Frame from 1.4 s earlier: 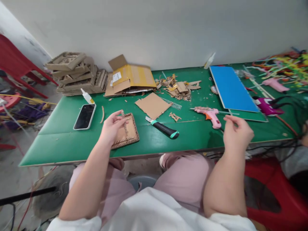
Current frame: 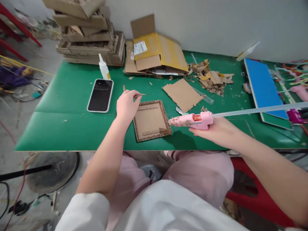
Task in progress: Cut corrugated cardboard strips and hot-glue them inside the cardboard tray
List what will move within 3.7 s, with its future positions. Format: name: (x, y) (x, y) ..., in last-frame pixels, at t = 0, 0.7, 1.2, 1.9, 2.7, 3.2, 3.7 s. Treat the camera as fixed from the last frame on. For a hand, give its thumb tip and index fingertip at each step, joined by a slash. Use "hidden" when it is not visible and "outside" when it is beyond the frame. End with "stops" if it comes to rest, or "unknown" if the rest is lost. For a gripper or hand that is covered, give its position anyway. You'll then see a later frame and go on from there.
pink hot glue gun: (196, 120) (192, 125) (191, 125) (190, 122) (187, 116) (185, 110) (182, 104)
short corrugated cardboard strip: (139, 94) (145, 101) stops
left hand: (140, 98)/(141, 97) (146, 102)/(146, 102) (147, 102)/(145, 101) (147, 101)/(144, 100) (146, 102)/(145, 101) (146, 102)/(146, 103) (145, 102)/(146, 104)
right hand: (191, 129)/(193, 128) (192, 130)/(200, 132) (196, 129)/(200, 132) (197, 124)/(196, 129) (191, 121)/(191, 122) (187, 116)/(185, 117) (181, 109)/(181, 107)

